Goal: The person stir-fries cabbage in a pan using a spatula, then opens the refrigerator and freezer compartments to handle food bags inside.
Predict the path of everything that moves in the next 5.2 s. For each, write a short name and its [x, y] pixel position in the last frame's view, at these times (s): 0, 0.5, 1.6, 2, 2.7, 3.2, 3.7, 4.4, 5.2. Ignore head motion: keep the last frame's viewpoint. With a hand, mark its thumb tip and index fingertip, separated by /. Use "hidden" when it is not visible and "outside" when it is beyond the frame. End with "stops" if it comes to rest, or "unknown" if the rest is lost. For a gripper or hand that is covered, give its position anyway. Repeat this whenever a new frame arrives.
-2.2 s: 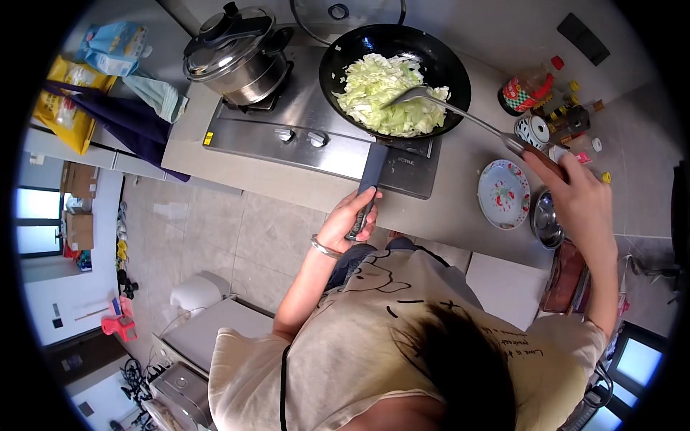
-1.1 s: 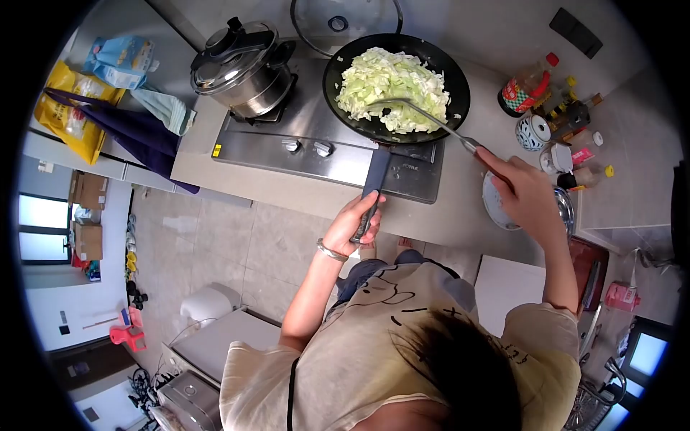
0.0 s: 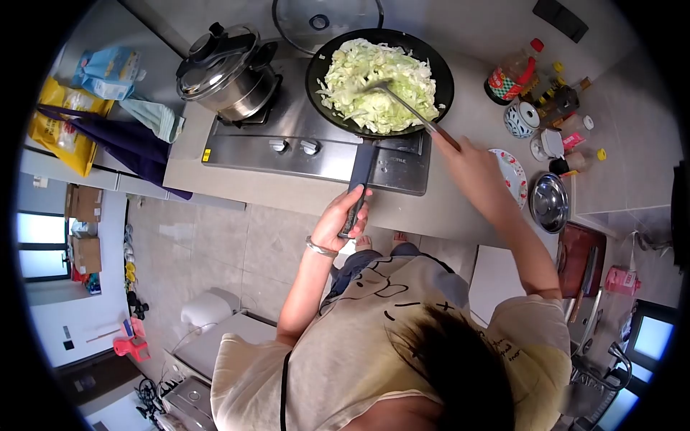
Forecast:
metal spatula with wooden handle: [418, 115] [447, 122] [439, 108] [423, 111] [424, 89] [447, 121] [429, 105] [445, 96] [463, 89]
right hand: [459, 160]/[440, 133] [502, 181]/[485, 153] [478, 150]/[467, 124] [453, 159]/[444, 131] [463, 127]/[449, 101] [495, 164]/[478, 135] [461, 146]/[452, 124] [478, 141]/[473, 114] [508, 124]/[500, 103]

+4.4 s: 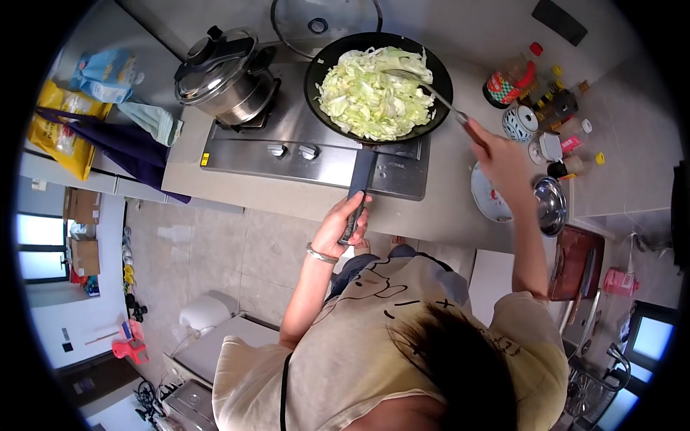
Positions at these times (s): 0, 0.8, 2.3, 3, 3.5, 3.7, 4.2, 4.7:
metal spatula with wooden handle: [444, 102] [462, 96] [434, 74] [409, 31] [430, 83] [468, 86] [440, 108] [418, 81]
right hand: [476, 147]/[472, 120] [507, 131]/[499, 110] [466, 90]/[460, 78] [442, 21]/[435, 17] [485, 101]/[469, 94] [541, 121]/[529, 106] [484, 127]/[469, 113] [452, 83]/[440, 73]

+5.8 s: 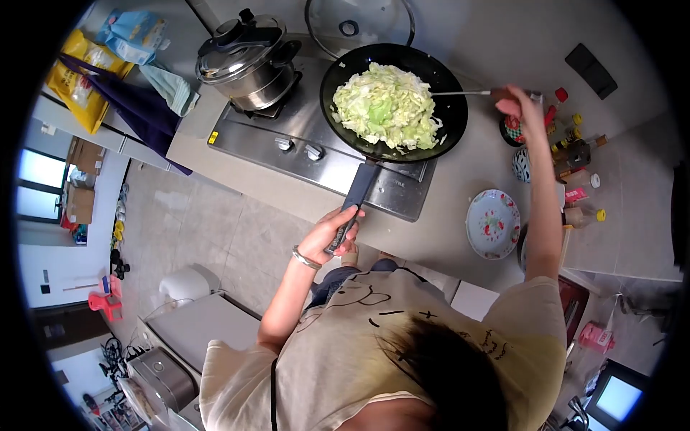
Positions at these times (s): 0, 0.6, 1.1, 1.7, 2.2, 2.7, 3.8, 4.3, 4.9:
metal spatula with wooden handle: [474, 93] [457, 149] [449, 153] [459, 170] [450, 150] [420, 141] hidden hidden hidden
left hand: [352, 207]/[364, 216] [351, 207]/[364, 216] [351, 206]/[363, 215] [351, 206]/[362, 215] [351, 206]/[363, 216] [328, 210]/[359, 217] [213, 303]/[220, 306] [148, 274]/[152, 276] [102, 246]/[104, 247]
right hand: [512, 87]/[507, 85] [493, 208]/[483, 192] [487, 209]/[471, 191] [504, 231]/[494, 219] [489, 216]/[474, 193] [439, 202]/[437, 175] [236, 293]/[245, 291] [161, 217]/[165, 212] [108, 162]/[109, 156]

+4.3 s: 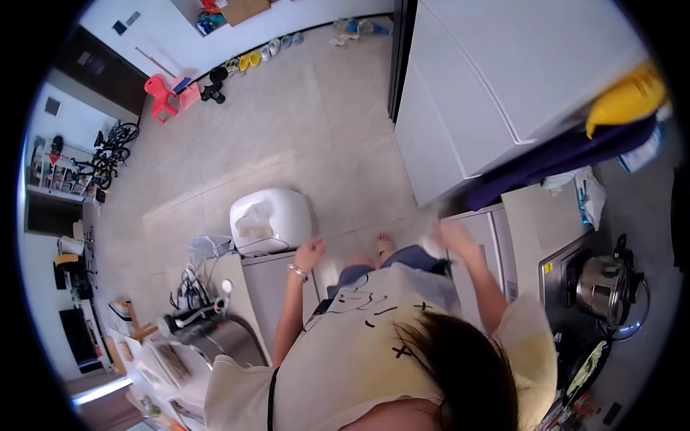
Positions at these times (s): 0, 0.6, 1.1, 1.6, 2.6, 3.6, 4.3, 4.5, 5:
short white refrigerator door: [464, 102] [464, 102] [461, 100] [393, 65] [425, 226] [464, 115] stops
clear plastic fridge drawer: hidden hidden hidden outside [473, 84] [441, 61] [439, 70] stops
clear bag of white buns: hidden hidden hidden hidden hidden [451, 77] [458, 88] [466, 76] [460, 87]
left hand: [323, 245]/[320, 243] [255, 93]/[254, 96] [286, 44]/[287, 49] [322, 29]/[323, 34] [473, 72]/[469, 93] [418, 74]/[422, 93] [418, 75]/[419, 92] [417, 76]/[418, 91] [419, 72]/[421, 96]
right hand: [433, 236]/[438, 233] [394, 36]/[401, 33] [414, 17]/[421, 17] [332, 14]/[339, 7] [379, 262]/[392, 285] [460, 92]/[467, 88] [465, 98]/[473, 100] [468, 85]/[471, 92] [453, 94]/[460, 93]

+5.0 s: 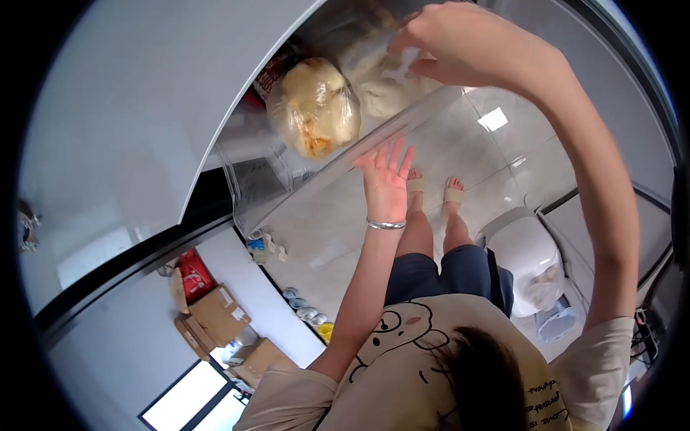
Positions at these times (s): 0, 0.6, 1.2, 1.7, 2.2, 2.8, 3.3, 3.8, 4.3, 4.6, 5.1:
short white refrigerator door: [615, 97] [615, 97] [615, 97] [595, 77] [480, 189] [272, 136] stops
clear plastic fridge drawer: [340, 124] [384, 85] [347, 61] [336, 66] [336, 66] hidden hidden hidden hidden hidden hidden
tall white refrigerator door with magnets: [124, 124] [124, 124] [124, 124] [124, 124] [124, 124] hidden hidden hidden hidden [69, 210] [116, 158]
left hand: [349, 160]/[381, 139] [324, 159]/[371, 117] [268, 61]/[302, 56] [253, 135]/[260, 137] [87, 289]/[84, 270] [74, 283]/[87, 237] outside outside outside [145, 374]/[107, 352] [103, 294]/[91, 263]
right hand: [422, 65]/[404, 49] [408, 116]/[429, 107] [505, 81]/[507, 63] unknown

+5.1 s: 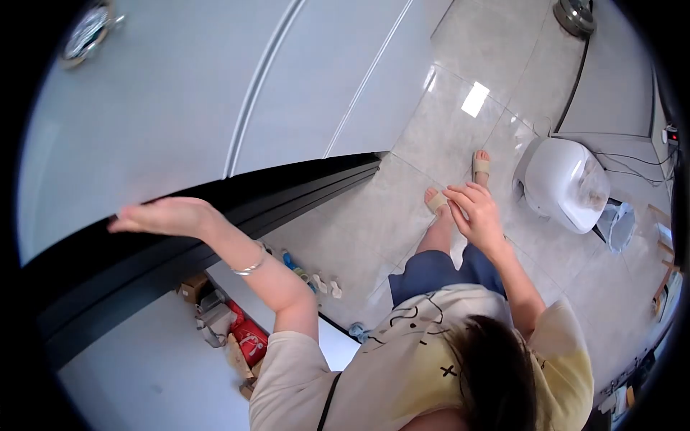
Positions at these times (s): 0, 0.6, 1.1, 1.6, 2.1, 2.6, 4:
white freezer door: [383, 92] [406, 88] [444, 107] [505, 71] [503, 54] [503, 47] [511, 31]
clear freezer drawer of bagged food: hidden hidden [361, 78] [361, 78] [373, 63] [375, 62] [396, 78]
left hand: [121, 212]/[113, 221] [311, 153]/[308, 147] [405, 190]/[417, 190] [398, 113]/[403, 112] [338, 73]/[340, 70] [340, 73]/[339, 72] [395, 107]/[389, 106]
right hand: [454, 202]/[449, 193] [494, 198]/[491, 194] [501, 135]/[500, 120] [550, 62]/[555, 49] [546, 18]/[551, 19] [543, 8]/[550, 11] [552, 5]/[553, 1]

